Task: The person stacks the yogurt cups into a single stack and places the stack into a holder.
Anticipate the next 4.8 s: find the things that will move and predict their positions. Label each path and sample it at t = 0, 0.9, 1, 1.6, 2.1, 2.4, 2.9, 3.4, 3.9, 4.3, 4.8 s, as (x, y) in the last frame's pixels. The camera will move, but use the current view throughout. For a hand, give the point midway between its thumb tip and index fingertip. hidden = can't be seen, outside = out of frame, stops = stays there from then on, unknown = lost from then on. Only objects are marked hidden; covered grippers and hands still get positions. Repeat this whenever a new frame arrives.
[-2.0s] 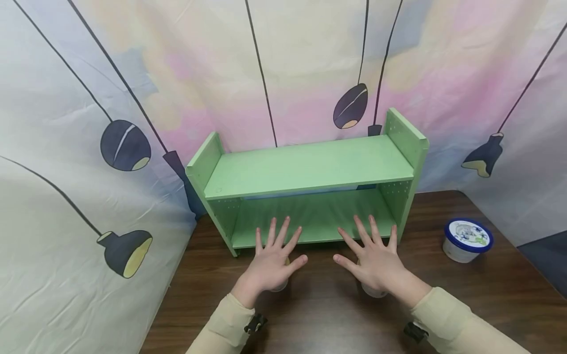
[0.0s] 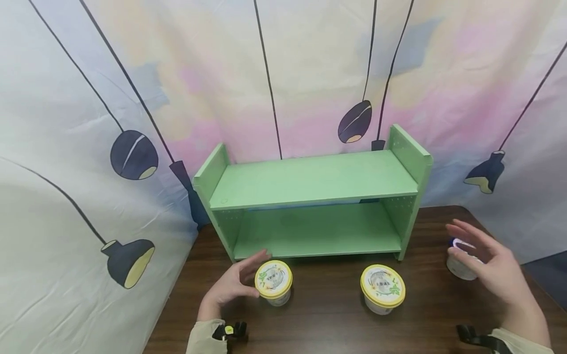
right hand: (446, 234) (478, 235) (481, 235) (480, 242) (477, 245) (475, 246) (476, 249) stops

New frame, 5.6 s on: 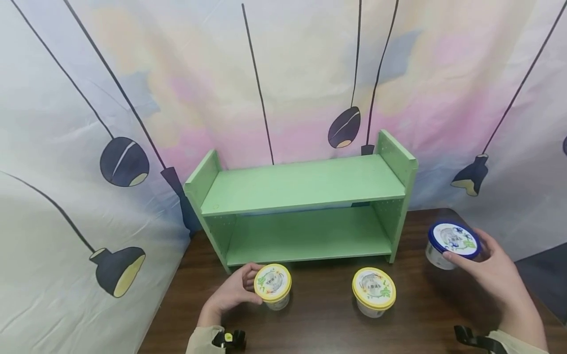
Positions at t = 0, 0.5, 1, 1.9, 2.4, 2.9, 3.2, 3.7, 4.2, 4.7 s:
yogurt cup with blue lid: (451, 245) (441, 244) (424, 244) (381, 245) (363, 245) (339, 246) (324, 251) (308, 256) (309, 252) (304, 255)
right hand: (460, 239) (446, 240) (426, 241) (384, 240) (364, 240) (339, 241) (323, 247) (307, 251) (308, 248) (303, 250)

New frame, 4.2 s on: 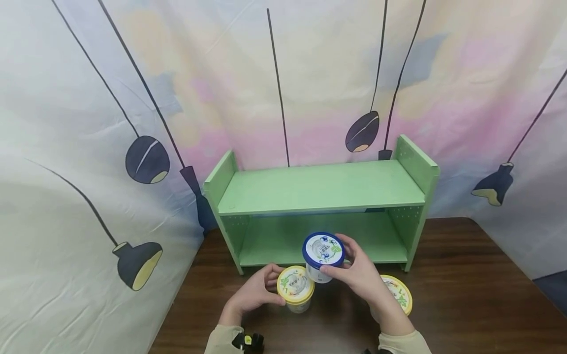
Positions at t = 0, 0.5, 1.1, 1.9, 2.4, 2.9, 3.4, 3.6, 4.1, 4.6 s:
yogurt cup with blue lid: (323, 256) (318, 258) (319, 258) (317, 259) (308, 265) (304, 268) (301, 269) stops
yogurt cup with yellow lid: (296, 288) (295, 288) (296, 289) (296, 290) (297, 294) (298, 297) stops
right hand: (323, 251) (318, 253) (319, 253) (315, 255) (308, 259) (303, 262) (300, 263) stops

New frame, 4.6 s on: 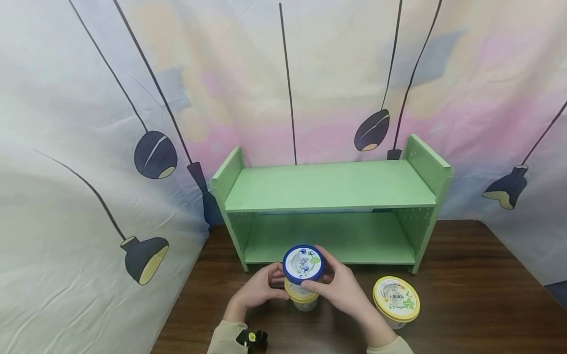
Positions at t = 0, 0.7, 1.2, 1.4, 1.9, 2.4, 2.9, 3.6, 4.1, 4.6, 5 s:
right hand: (303, 264) (302, 264) (302, 265) (302, 265) (315, 257) (332, 256) (363, 260) (391, 269) (400, 286) (399, 291) (398, 294)

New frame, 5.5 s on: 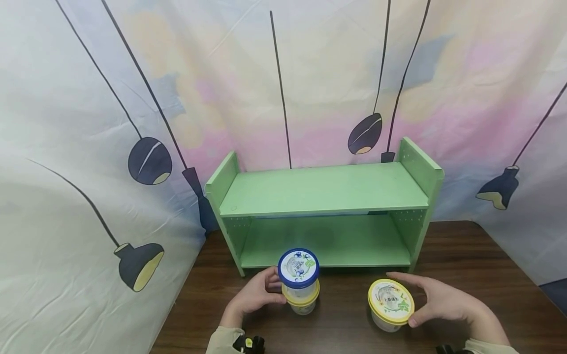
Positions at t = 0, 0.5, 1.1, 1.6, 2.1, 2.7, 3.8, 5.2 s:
yogurt cup with yellow lid: (390, 305) (389, 304) (389, 305) (389, 303) (389, 304) (389, 304) (391, 300) (381, 274)
right hand: (392, 296) (391, 297) (391, 298) (391, 296) (389, 296) (388, 297) (392, 294) (379, 269)

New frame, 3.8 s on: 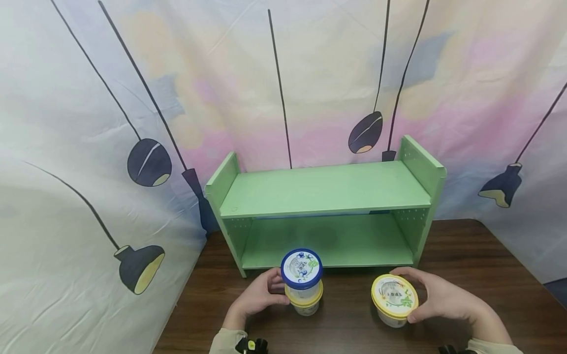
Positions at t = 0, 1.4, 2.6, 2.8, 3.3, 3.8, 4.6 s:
yogurt cup with yellow lid: (394, 300) (383, 273) (327, 245) (325, 244) (322, 245) (312, 248) (306, 251)
right hand: (395, 294) (381, 269) (329, 243) (329, 243) (325, 243) (314, 246) (309, 247)

